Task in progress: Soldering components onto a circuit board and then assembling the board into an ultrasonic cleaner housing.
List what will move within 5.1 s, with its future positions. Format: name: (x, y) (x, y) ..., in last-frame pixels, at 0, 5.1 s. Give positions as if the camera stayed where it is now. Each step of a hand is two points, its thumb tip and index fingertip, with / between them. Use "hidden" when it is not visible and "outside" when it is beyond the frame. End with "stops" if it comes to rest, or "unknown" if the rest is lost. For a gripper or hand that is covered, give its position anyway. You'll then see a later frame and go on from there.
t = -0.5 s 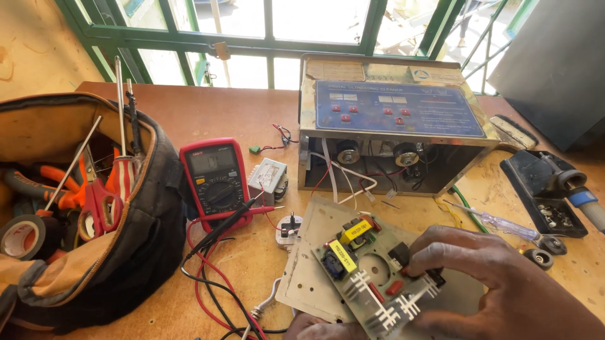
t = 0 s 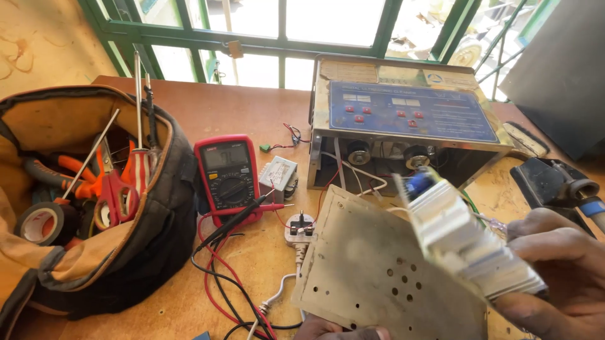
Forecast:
green circuit board with heat sinks and yellow transformers: (463, 236) (396, 264)
right hand: (502, 303)/(503, 248) (384, 272)/(391, 221)

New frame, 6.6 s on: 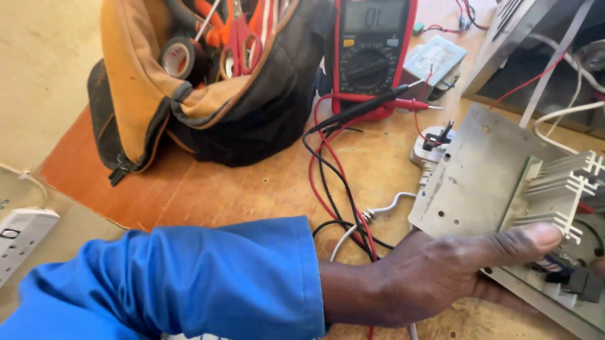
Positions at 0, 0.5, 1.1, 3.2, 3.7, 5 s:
green circuit board with heat sinks and yellow transformers: (567, 231) (594, 251) (603, 259) outside outside outside
perforated metal base plate: (520, 212) (555, 244) (556, 248) (598, 238) outside hidden
left hand: (542, 238)/(572, 227) (512, 233)/(541, 238) (512, 282)/(514, 222) (580, 227)/(562, 176) (602, 248)/(574, 199) unknown

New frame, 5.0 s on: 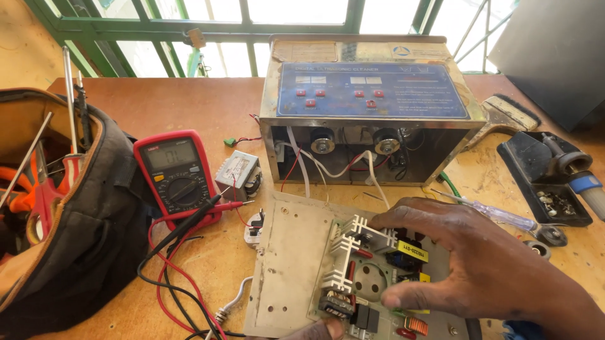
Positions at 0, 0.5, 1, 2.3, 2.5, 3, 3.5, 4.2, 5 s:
green circuit board with heat sinks and yellow transformers: (372, 280) (373, 278) (364, 267) (375, 255) (346, 253) (335, 258) (343, 240) (366, 205) (350, 215)
perforated metal base plate: hidden hidden (348, 269) (342, 255) (341, 258) (340, 259) (340, 261) (346, 264) (356, 281)
right hand: (385, 301)/(365, 223) (372, 260)/(354, 203) (384, 223)/(375, 207) (397, 300)/(398, 246) (352, 303)/(373, 263) (404, 292)/(382, 235) (370, 277)/(373, 256) (403, 217)/(402, 228) (389, 259)/(393, 226)

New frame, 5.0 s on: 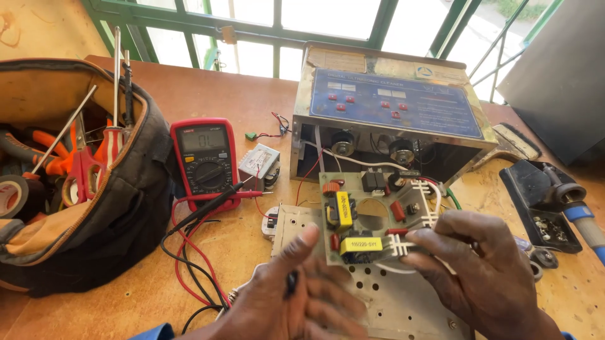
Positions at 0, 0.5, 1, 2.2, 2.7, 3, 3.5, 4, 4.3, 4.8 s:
green circuit board with heat sinks and yellow transformers: (375, 215) (346, 206) (349, 217) (353, 251) (353, 251) (353, 252) stops
left hand: (310, 230)/(361, 282) (323, 234)/(330, 224) (341, 254)/(326, 205) (336, 263)/(336, 243) (342, 259)/(337, 243) (342, 259)/(336, 244) (343, 261)/(338, 256) stops
right hand: (410, 260)/(417, 229) (449, 233)/(421, 189) (416, 219)/(402, 222) (549, 213)/(539, 215) (562, 239)/(542, 224) (551, 229)/(539, 222) (550, 229)/(544, 216) (565, 217)/(553, 202) (570, 208)/(566, 202) (559, 211)/(557, 198)

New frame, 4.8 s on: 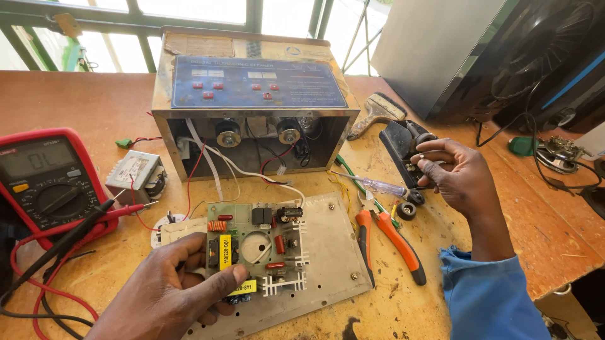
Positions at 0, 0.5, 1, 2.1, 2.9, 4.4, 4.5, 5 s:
green circuit board with heat sinks and yellow transformers: (255, 249) (257, 248) (251, 255) (233, 243) (225, 273) stops
small metal screw: (417, 157) hidden hidden hidden hidden (255, 276) (254, 274) (268, 276)
left hand: (244, 261)/(244, 250) (248, 264)/(247, 256) (251, 268)/(242, 266) (229, 260)/(209, 225) (225, 260)/(189, 213) (239, 298)/(227, 298) (240, 296)/(225, 298) (253, 290)/(263, 280)
right hand: (418, 162)/(416, 152) (430, 171)/(416, 166) (425, 175)/(408, 167) (427, 181)/(409, 175) (384, 160)/(383, 154) (272, 275)/(270, 263) (271, 272)/(271, 261) (277, 281)/(279, 267)

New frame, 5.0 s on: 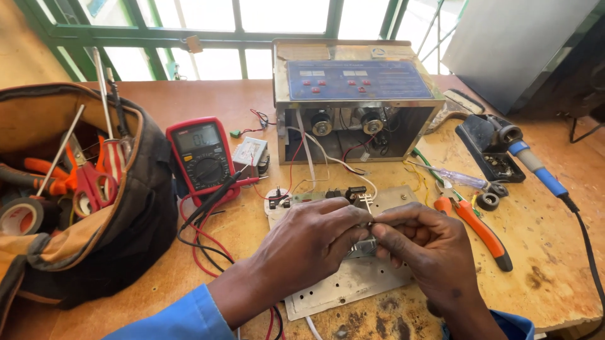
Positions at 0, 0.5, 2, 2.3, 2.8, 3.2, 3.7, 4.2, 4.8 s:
green circuit board with heat sinks and yellow transformers: (336, 219) (336, 219) (336, 219) (336, 219) (336, 219) (336, 219) (336, 219) (336, 219) (350, 231)
small metal screw: (370, 225) (368, 233) (372, 224) (369, 223) (355, 193) (355, 192) (358, 194) hidden hidden
left hand: (365, 227)/(370, 223) (352, 235)/(367, 228) (352, 229)/(364, 221) (360, 225)/(363, 219) (350, 201)/(350, 196) (349, 202)/(351, 194) (344, 189)/(343, 195) (322, 206)/(324, 217) (331, 219)/(330, 229)
right hand: (374, 233)/(374, 223) (368, 244)/(373, 235) (379, 226)/(376, 241) (373, 234)/(372, 225) (360, 196)/(363, 213) (361, 196)/(358, 203) (361, 207)/(365, 199) (378, 194)/(380, 196) (383, 195)/(376, 200)

